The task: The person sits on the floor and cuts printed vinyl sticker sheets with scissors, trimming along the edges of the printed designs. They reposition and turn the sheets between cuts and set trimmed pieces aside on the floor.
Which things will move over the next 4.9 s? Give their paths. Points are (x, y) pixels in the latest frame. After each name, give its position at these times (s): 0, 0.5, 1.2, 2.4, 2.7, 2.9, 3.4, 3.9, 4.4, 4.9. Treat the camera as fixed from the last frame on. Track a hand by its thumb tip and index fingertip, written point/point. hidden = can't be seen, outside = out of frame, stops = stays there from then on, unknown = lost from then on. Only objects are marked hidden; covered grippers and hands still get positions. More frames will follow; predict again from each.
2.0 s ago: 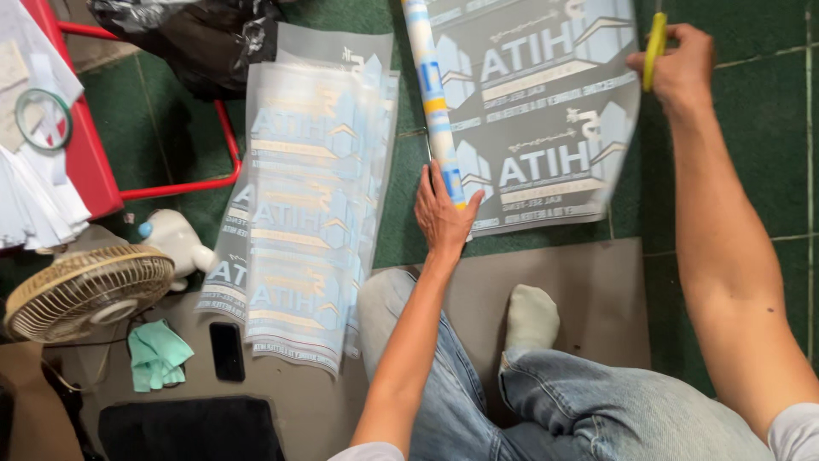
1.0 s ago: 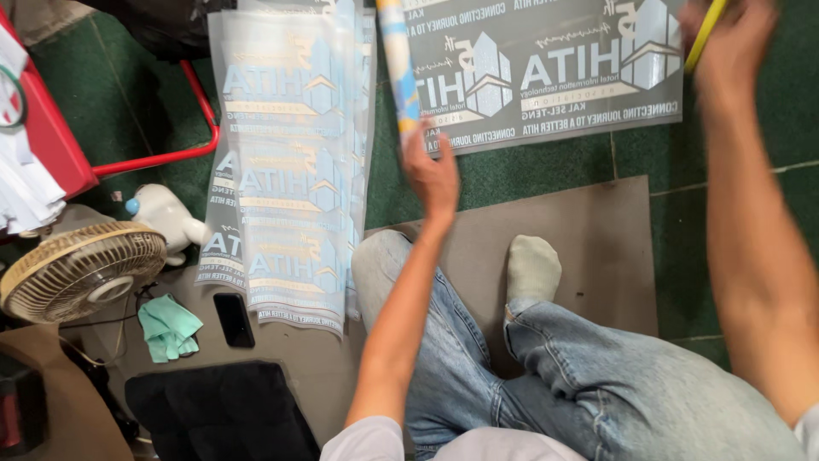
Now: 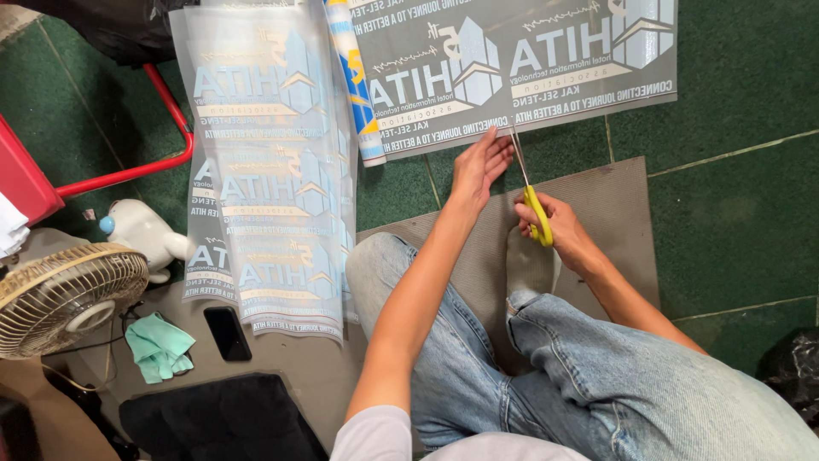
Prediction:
yellow-handled scissors: (531, 196) (526, 195) (523, 195) (518, 131) (518, 120) (520, 112) (525, 107) (524, 77) (516, 38) outside
roll of printed vinyl film: (445, 70) (447, 75) (445, 75) (440, 63) (438, 59) (438, 59) (437, 60) (430, 54) (424, 43) (418, 33)
left hand: (494, 128)/(504, 132) (503, 128)/(507, 130) (504, 130)/(508, 133) (500, 136)/(503, 146) (501, 138)/(502, 149) (501, 139)/(503, 151) (504, 139)/(507, 150) (505, 142)/(507, 153) (505, 146)/(506, 159) (506, 148)/(511, 158)
right hand: (520, 206)/(514, 205) (511, 206)/(510, 205) (507, 209)/(508, 207) (505, 150)/(513, 145) (508, 140)/(515, 134) (510, 131)/(517, 127) (517, 123)/(524, 120) (513, 97)/(521, 92) (503, 53)/(511, 52) (493, 12)/(503, 12)

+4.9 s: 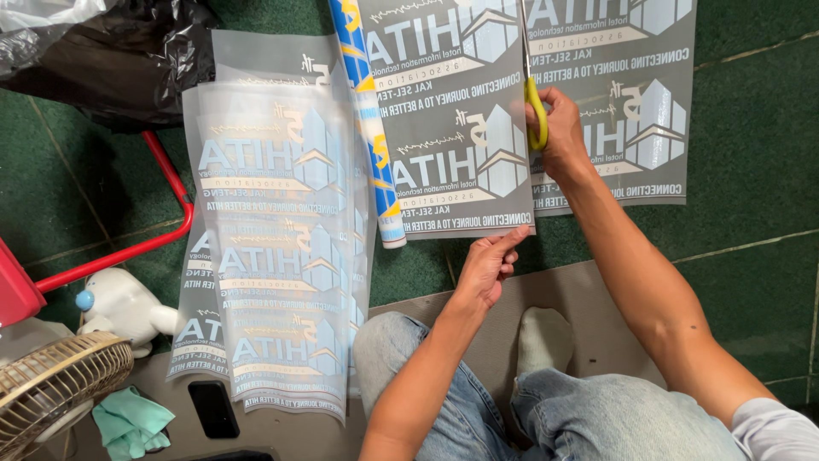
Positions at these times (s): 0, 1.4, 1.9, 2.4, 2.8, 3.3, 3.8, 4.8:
yellow-handled scissors: (531, 87) outside (595, 33) (660, 70) (711, 98) (731, 138) (720, 206) (706, 216)
roll of printed vinyl film: (442, 118) (429, 98) (425, 103) (422, 101) (434, 110) stops
cut strip of printed vinyl: hidden (616, 72) (616, 72) (616, 72) (604, 83) (615, 98) (707, 121) (660, 122)
left hand: (523, 230)/(526, 238) (526, 240)/(531, 246) (530, 248)/(535, 251) (534, 244)/(540, 251) (520, 221)/(518, 229) (570, 235)/(569, 235) (577, 193)/(575, 193) (518, 127)/(524, 104)
right hand: (515, 102)/(523, 99) outside unknown

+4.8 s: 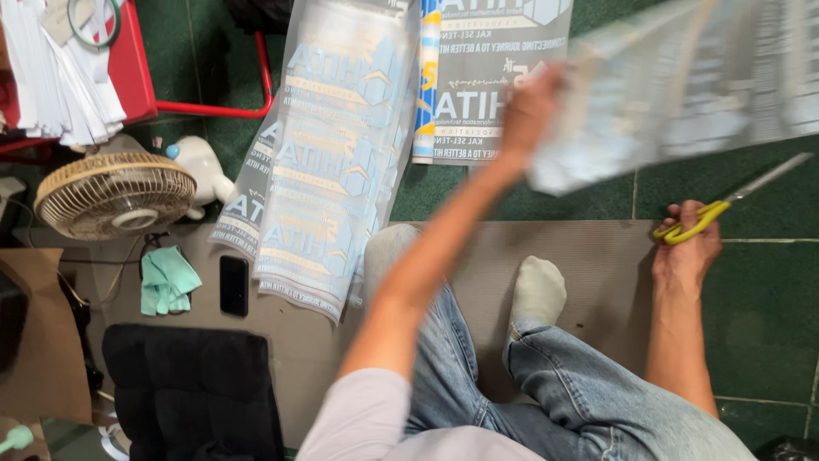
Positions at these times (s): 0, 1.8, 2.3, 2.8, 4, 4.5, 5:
yellow-handled scissors: (719, 207) hidden hidden hidden (544, 233) (545, 233) (547, 221)
roll of printed vinyl film: (473, 77) (523, 85) (516, 93) (508, 101) stops
cut strip of printed vinyl: (678, 90) (343, 135) stops
left hand: (554, 85)/(563, 67) (508, 120)/(500, 77) (480, 148)/(484, 149) (532, 154)/(539, 161) (543, 168)/(542, 173) stops

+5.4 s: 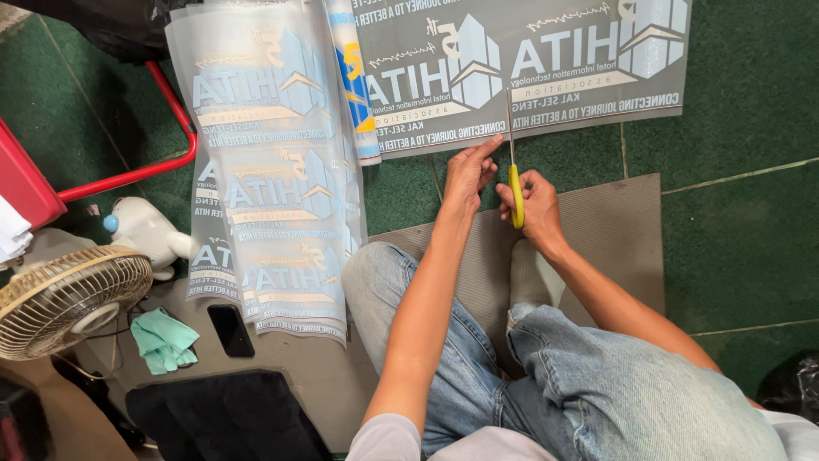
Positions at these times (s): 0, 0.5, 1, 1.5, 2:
yellow-handled scissors: (513, 172) (517, 152) (523, 132) (521, 115) (520, 88)
roll of printed vinyl film: (442, 70) (444, 72) (447, 63) (448, 54) (443, 45)
right hand: (499, 186)/(515, 191) (503, 168)/(519, 173) (512, 151)/(526, 153) (513, 135)/(524, 138) (508, 106)/(521, 116)

